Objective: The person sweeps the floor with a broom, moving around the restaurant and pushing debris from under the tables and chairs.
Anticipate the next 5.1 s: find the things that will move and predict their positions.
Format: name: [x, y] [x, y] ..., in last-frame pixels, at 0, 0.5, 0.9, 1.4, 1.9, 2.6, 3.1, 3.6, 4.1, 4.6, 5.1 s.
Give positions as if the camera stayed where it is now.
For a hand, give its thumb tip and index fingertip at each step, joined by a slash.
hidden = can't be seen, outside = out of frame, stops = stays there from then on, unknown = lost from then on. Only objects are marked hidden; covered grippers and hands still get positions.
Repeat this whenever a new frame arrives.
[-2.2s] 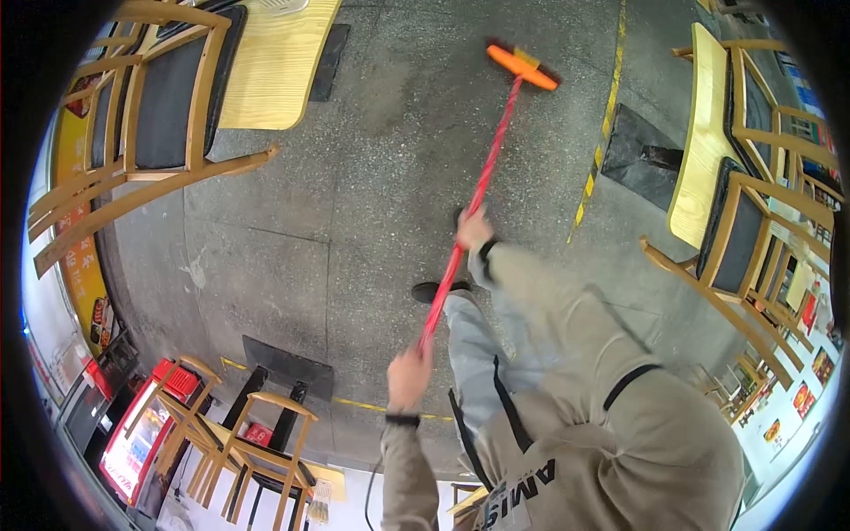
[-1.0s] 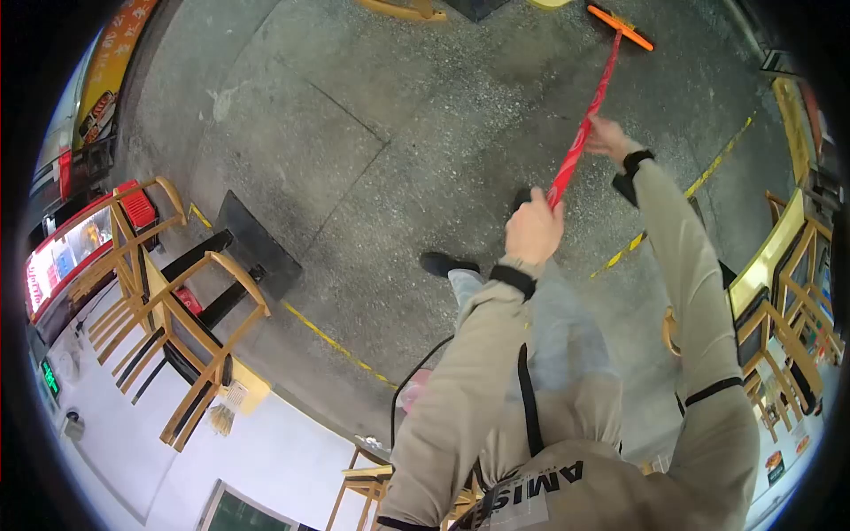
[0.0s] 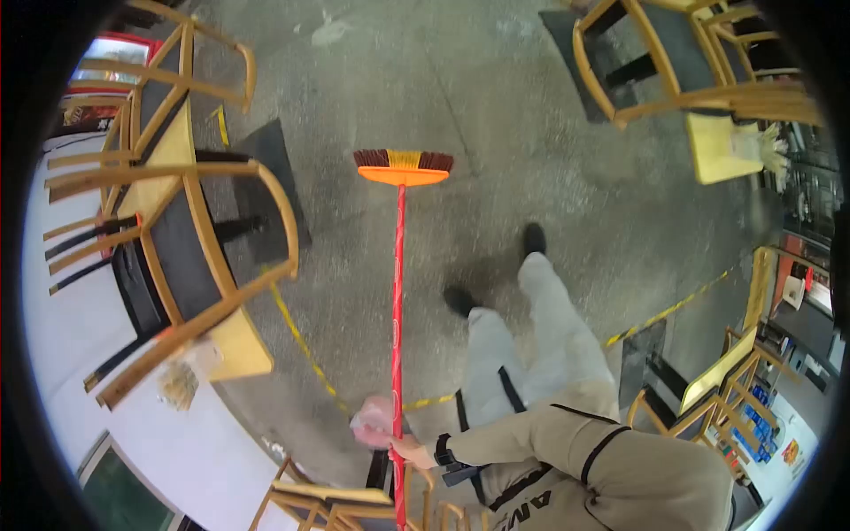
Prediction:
red-handled broom with orange head: [397, 312] [495, 10] [521, 1] [506, 97] [475, 3] [564, 87] [570, 305] [585, 134] [591, 189] [531, 263] [470, 15]
left hand: [408, 530]/outside [498, 88]/[491, 114] [510, 35]/[498, 53] [526, 138]/[524, 157] [482, 30]/[477, 29] [567, 120]/[565, 117] [541, 414]/[530, 408] [546, 201]/[562, 193] [557, 256]/[567, 249] [494, 405]/[487, 396] [467, 41]/[472, 45]
right hand: [384, 438]/[386, 448] [486, 50]/[492, 57] [532, 47]/[519, 58] [541, 239]/[537, 266] [475, 46]/[464, 55] [574, 173]/[565, 174] [546, 467]/[541, 458] [564, 250]/[551, 246] [571, 299]/[559, 302] [480, 444]/[471, 450] [457, 56]/[445, 64]

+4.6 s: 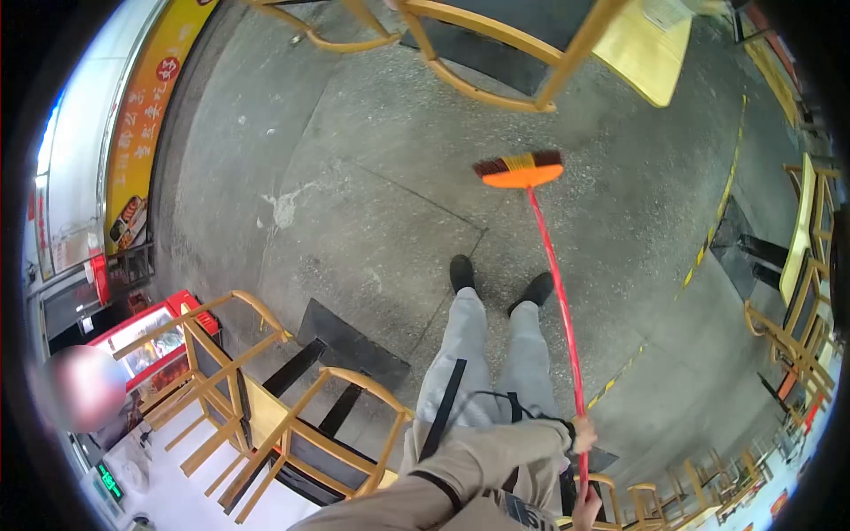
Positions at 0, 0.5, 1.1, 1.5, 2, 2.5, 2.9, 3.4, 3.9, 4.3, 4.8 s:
red-handled broom with orange head: [566, 312] [339, 188] [520, 278] [613, 383] [642, 330] [550, 407] [533, 458] [423, 371] [389, 342] [465, 386] [339, 277]
left hand: [589, 447]/[582, 442] [362, 208]/[370, 202] [576, 345]/[572, 320] [651, 462]/[644, 456] [644, 378]/[645, 365] [546, 481]/[543, 474] outside [504, 472]/[500, 468] [470, 435]/[470, 433] [548, 518]/[554, 518] [383, 341]/[392, 343]
right hand: [584, 484]/[583, 487] [364, 253]/[365, 264] [597, 377]/[593, 386] [659, 490]/[654, 501] [645, 420]/[638, 427] [559, 434]/[555, 423] [536, 456]/[540, 455] [451, 381]/[446, 367] [426, 370]/[418, 352] [511, 453]/[517, 460] [363, 279]/[370, 277]

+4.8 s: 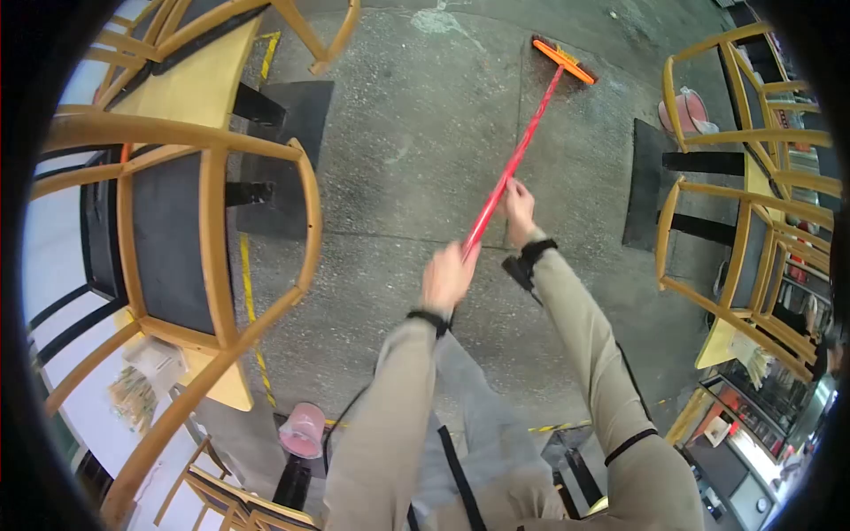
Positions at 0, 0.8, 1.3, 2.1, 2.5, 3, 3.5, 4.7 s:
red-handled broom with orange head: [519, 150] [401, 147] [369, 289] [397, 462] [455, 349] [436, 368] [284, 453] [469, 407]
left hand: [477, 247]/[461, 254] [381, 284]/[379, 298] [383, 422]/[385, 425] outside [407, 481]/[401, 479] [358, 476]/[348, 472] outside [364, 465]/[350, 456]
right hand: [510, 176]/[502, 180] [385, 200]/[394, 217] [366, 359]/[377, 354] [400, 481]/[402, 489] [444, 346]/[444, 350] [428, 353]/[432, 351] [265, 462]/[267, 465] [440, 393]/[441, 390]

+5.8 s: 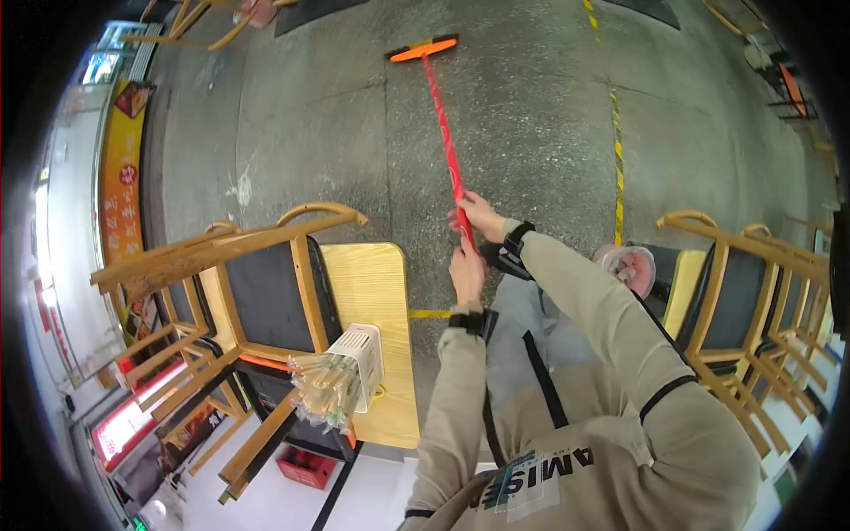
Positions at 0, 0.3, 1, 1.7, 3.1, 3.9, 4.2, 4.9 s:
red-handled broom with orange head: [446, 139] [500, 204] [545, 360] [471, 333] [509, 407] [572, 524] outside outside
left hand: [464, 237]/[476, 257] [503, 317]/[506, 323] [560, 382]/[559, 392] [465, 272]/[449, 272] [513, 375]/[506, 359] outside/[570, 525] outside outside
right hand: [456, 198]/[455, 198] [524, 281]/[518, 288] [568, 506]/[562, 514] [499, 423]/[482, 423] [527, 481]/[515, 481] outside outside outside

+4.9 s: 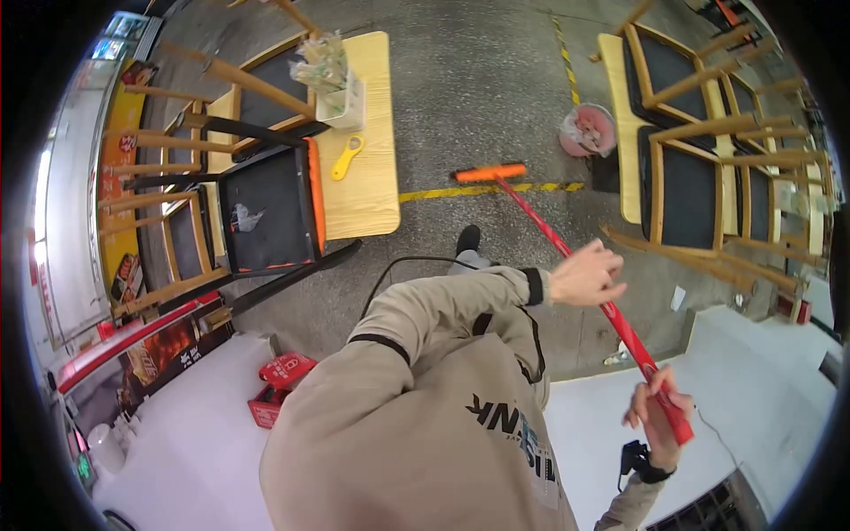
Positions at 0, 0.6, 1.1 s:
red-handled broom with orange head: [582, 269] [468, 201] [623, 357]
left hand: [621, 291]/[600, 291] [490, 220]/[493, 213] [636, 357]/[640, 349]
right hand: [677, 390]/[657, 390] [544, 295]/[529, 270] [700, 443]/[683, 432]

